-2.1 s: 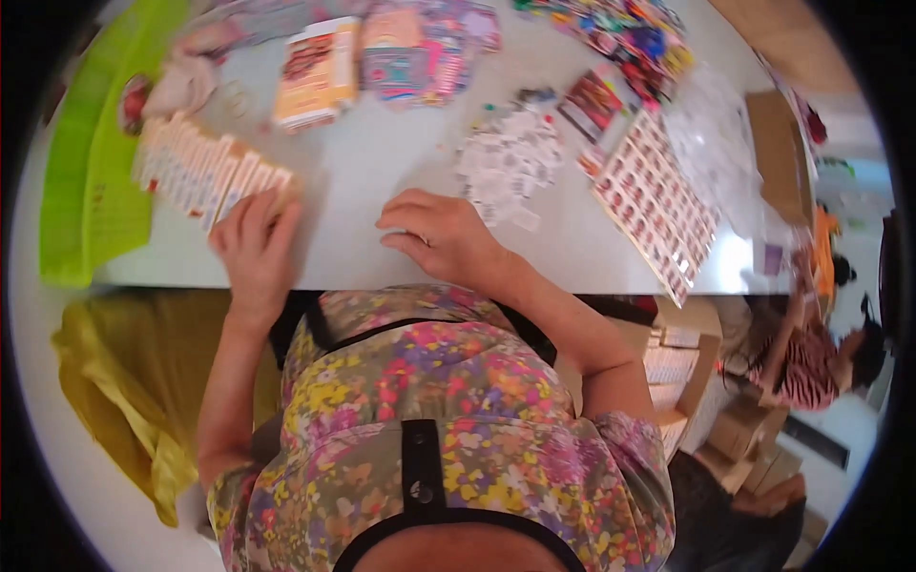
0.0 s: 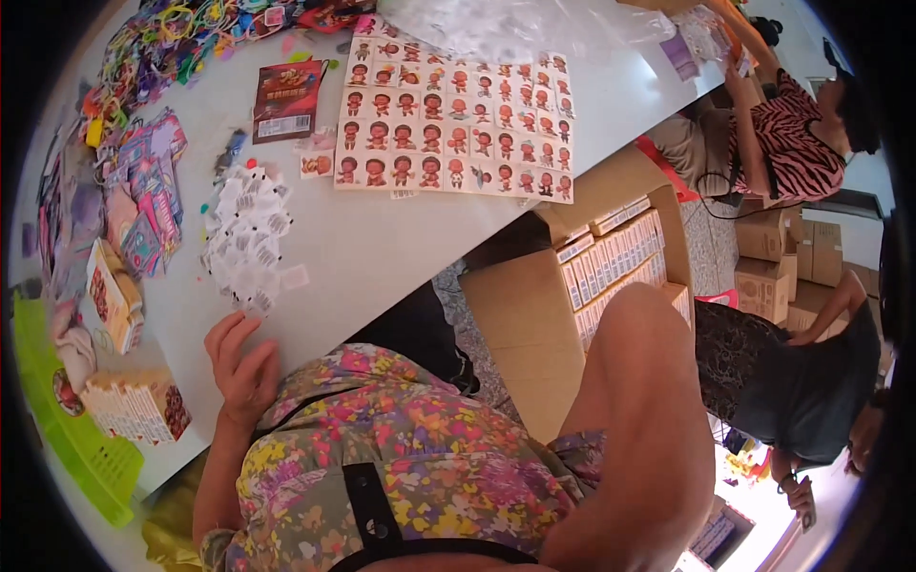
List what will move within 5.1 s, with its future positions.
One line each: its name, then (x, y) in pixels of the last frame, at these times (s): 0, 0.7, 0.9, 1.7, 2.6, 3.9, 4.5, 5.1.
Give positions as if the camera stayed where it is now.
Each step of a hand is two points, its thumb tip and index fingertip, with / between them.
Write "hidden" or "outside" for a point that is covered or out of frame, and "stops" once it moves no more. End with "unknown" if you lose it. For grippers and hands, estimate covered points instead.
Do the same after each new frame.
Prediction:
orange cartoon box: (110, 293) (110, 293) (108, 287) (111, 285) (273, 345) (288, 362) (279, 339) (206, 336)
left hand: (275, 341)/(277, 337) (253, 326)/(235, 311) (139, 291)/(110, 287) (110, 312)/(100, 307) (263, 337)/(250, 302) (257, 330)/(257, 320) (279, 360)/(240, 309) (234, 356)/(180, 305)
right hand: outside (456, 542)/(385, 562) (341, 440)/(302, 436) (218, 293)/(205, 273) (275, 307)/(276, 304) (291, 311)/(287, 304) (306, 302)/(300, 290) (327, 238)/(325, 224)

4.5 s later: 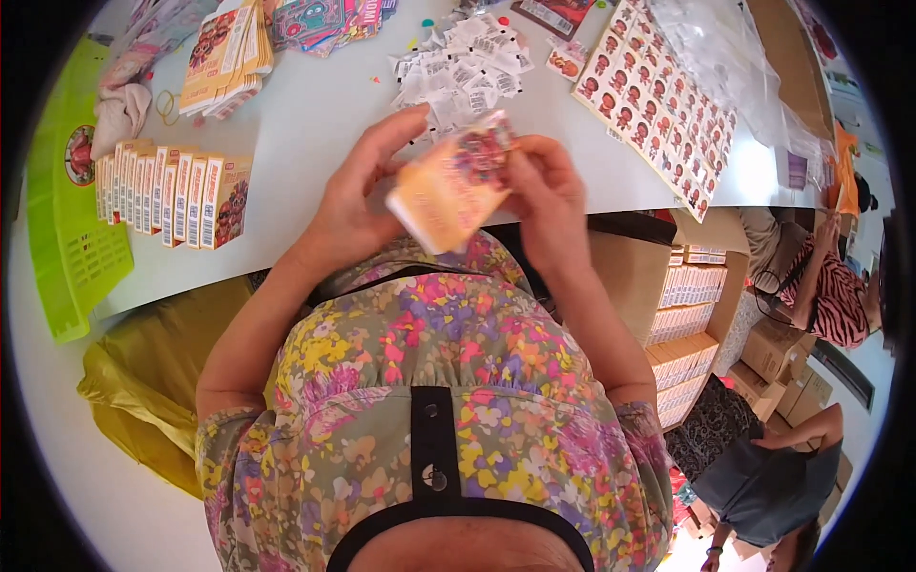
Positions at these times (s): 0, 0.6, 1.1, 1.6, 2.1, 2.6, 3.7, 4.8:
orange cartoon box: (452, 186) (353, 135) (387, 150) (404, 142) (360, 113) (359, 105) (349, 128) (370, 111)
teal cartoon card: (303, 14) (303, 14) (303, 14) (303, 14) (303, 14) outside (417, 87) (388, 104)
left hand: (433, 208)/(423, 132) (379, 178)/(334, 91) (409, 199)/(375, 110) (415, 161)/(390, 94) (396, 147)/(345, 93) (397, 139)/(344, 84) (393, 149)/(341, 95) (392, 148)/(338, 96)
right hand: (500, 166)/(492, 152) (532, 125)/(537, 113) (558, 76)/(569, 61) (454, 104)/(449, 88) (389, 31)/(378, 20) outside (547, 45)/(547, 13) unknown

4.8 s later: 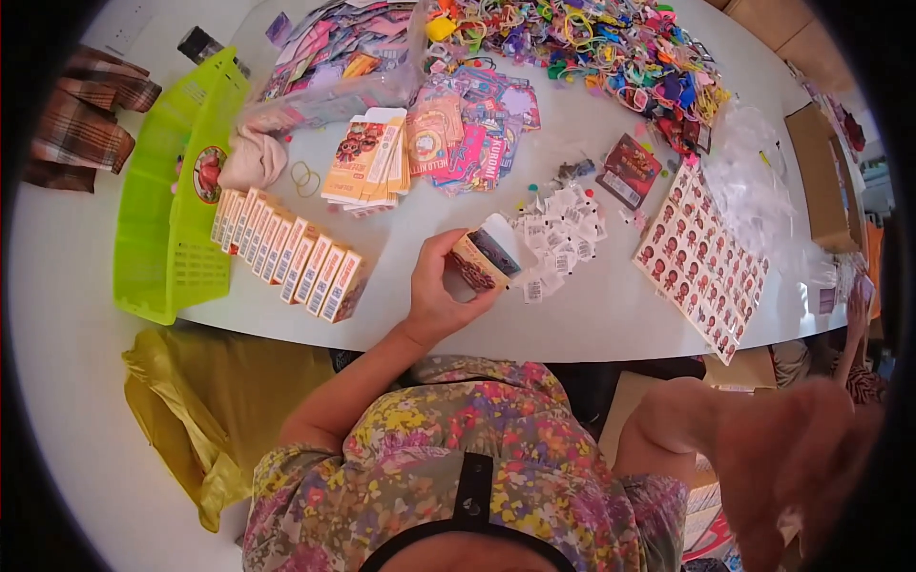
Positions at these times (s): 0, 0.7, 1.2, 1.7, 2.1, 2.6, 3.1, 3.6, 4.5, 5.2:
dark toy in clear bag: (575, 169) (577, 175) (635, 128) (649, 111) (647, 105) (643, 93) (532, 224) (508, 240) (500, 247) hidden

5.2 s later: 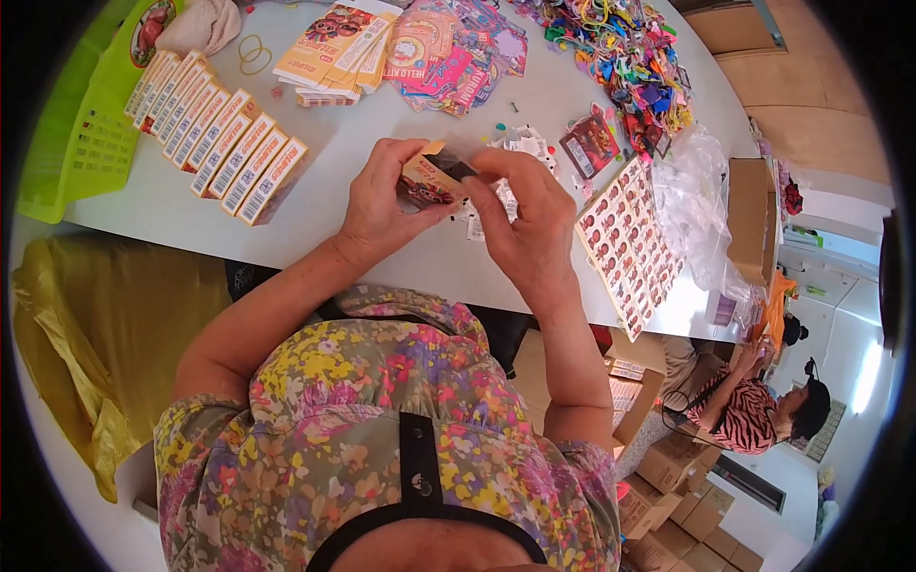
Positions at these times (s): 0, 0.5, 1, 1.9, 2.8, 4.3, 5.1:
orange cartoon box: (434, 176) (430, 172) (445, 261) (449, 272) (329, 175) (308, 182) (308, 182)
orange cartoon box: (332, 41) (332, 41) (332, 41) (332, 41) (332, 41) (436, 113) (453, 245)
left hand: (450, 204)/(429, 146) (451, 203)/(419, 144) (426, 265)/(434, 222) (434, 235)/(435, 227) (333, 234)/(347, 211) (422, 114)/(403, 75) (457, 237)/(458, 209)
right hand: (461, 192)/(471, 166) (468, 200)/(510, 171) (466, 252)/(476, 226) (468, 246)/(463, 239) (354, 185)/(354, 164) (484, 154)/(478, 144) (479, 233)/(477, 218)

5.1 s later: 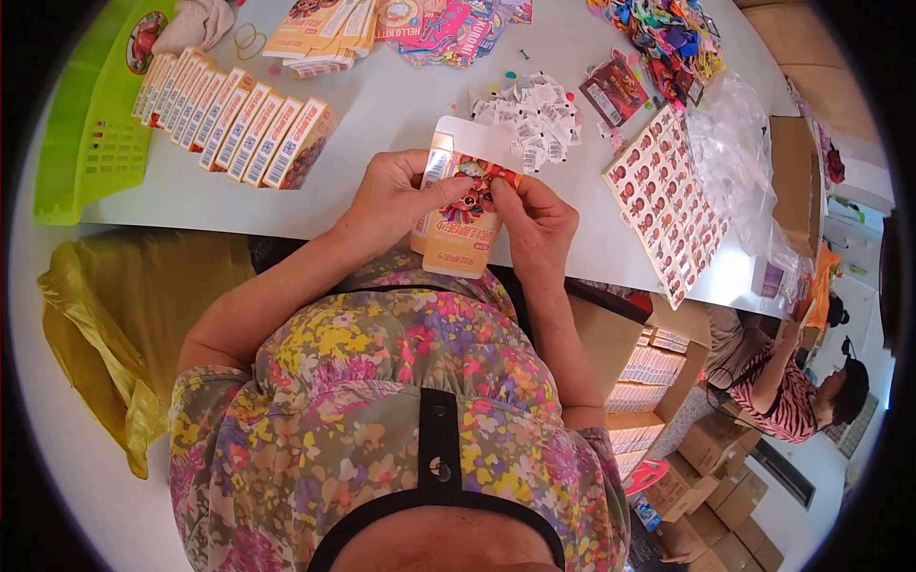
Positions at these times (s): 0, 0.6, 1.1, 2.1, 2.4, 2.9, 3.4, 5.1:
orange cartoon box: (465, 200) (466, 231) (473, 239) (426, 182) (413, 158) (406, 173) (408, 175) (464, 163)
small white sachet: hidden hidden hidden hidden (499, 158) (516, 154) (547, 165) (518, 156)
left hand: (470, 192)/(471, 163) (465, 200)/(462, 173) (476, 186)/(475, 181) (456, 238)/(438, 129) (435, 211)/(410, 106) (425, 223)/(415, 136) (426, 225)/(420, 138) (464, 187)/(468, 121)
right hand: (495, 186)/(493, 171) (501, 197)/(499, 182) (511, 208)/(502, 197) (488, 194)/(488, 188) (502, 162)/(510, 152) (525, 159)/(521, 150) (560, 181)/(566, 159) (537, 162)/(534, 149)

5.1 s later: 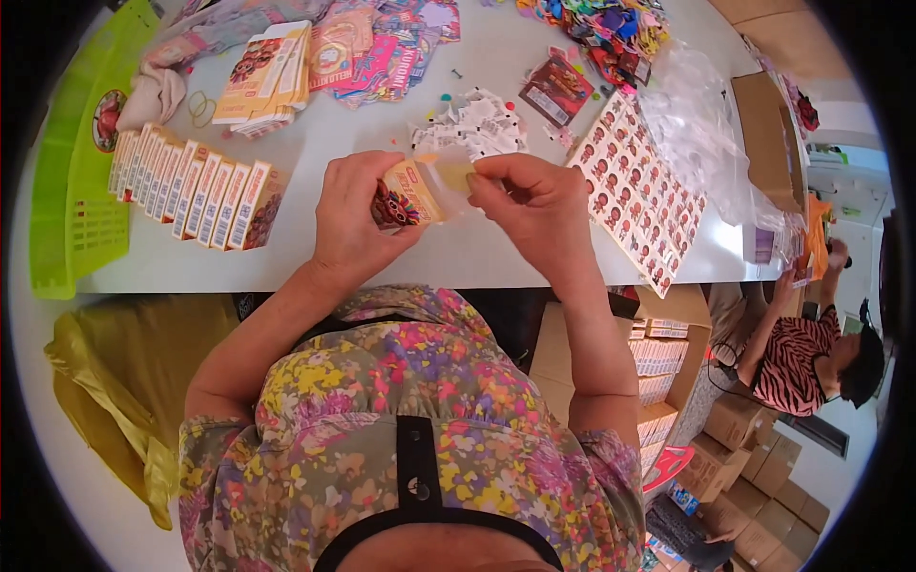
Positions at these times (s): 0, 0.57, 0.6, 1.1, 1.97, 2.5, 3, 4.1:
orange cartoon box: (408, 196) (386, 184) (385, 183) (375, 169) (373, 163) (371, 171) (376, 179) (384, 179)
small white sachet: (455, 180) (396, 158) (391, 156) hidden hidden hidden hidden hidden
pink Hello Kitty card: (332, 60) (332, 60) (332, 60) (345, 57) (391, 14) (393, 144) (392, 169) (400, 174)
dark printed foil packet: (557, 90) (557, 90) (557, 90) (557, 90) (557, 90) (557, 90) (557, 90) (530, 67)
left hand: (416, 219)/(403, 155) (396, 203)/(366, 149) (395, 202)/(363, 147) (397, 196)/(349, 141) (397, 186)/(352, 129) (400, 186)/(349, 139) (393, 201)/(354, 152) (397, 207)/(359, 150)
right hand: (475, 182)/(470, 170) (420, 171)/(393, 123) (417, 169)/(387, 120) (373, 37)/(391, 33) (434, 3)/outside (450, 135)/(448, 122) (420, 136)/(414, 125) (548, 39)/(546, 44)

